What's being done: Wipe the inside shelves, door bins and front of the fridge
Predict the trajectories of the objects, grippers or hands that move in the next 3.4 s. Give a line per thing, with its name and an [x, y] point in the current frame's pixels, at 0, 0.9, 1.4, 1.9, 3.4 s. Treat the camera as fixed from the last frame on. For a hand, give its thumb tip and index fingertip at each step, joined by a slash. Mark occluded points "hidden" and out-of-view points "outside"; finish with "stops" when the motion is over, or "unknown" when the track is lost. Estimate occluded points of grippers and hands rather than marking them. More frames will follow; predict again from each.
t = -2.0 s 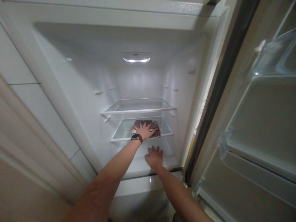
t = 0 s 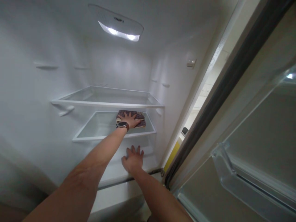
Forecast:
brown cleaning cloth with cream trim: [131, 119] [133, 117] [134, 121] [138, 126] [140, 125]
left hand: [141, 120]/[136, 114] [143, 119]/[138, 113] [144, 123]/[140, 117] [149, 129]/[143, 121] [151, 128]/[145, 120]

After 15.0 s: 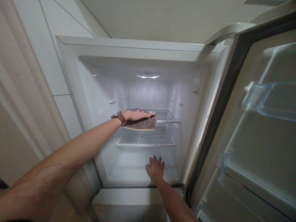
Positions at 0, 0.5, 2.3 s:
brown cleaning cloth with cream trim: [133, 112] [140, 118] [141, 118]
right hand: [148, 165]/[150, 158] [148, 165]/[150, 158] [120, 145]/[119, 142]

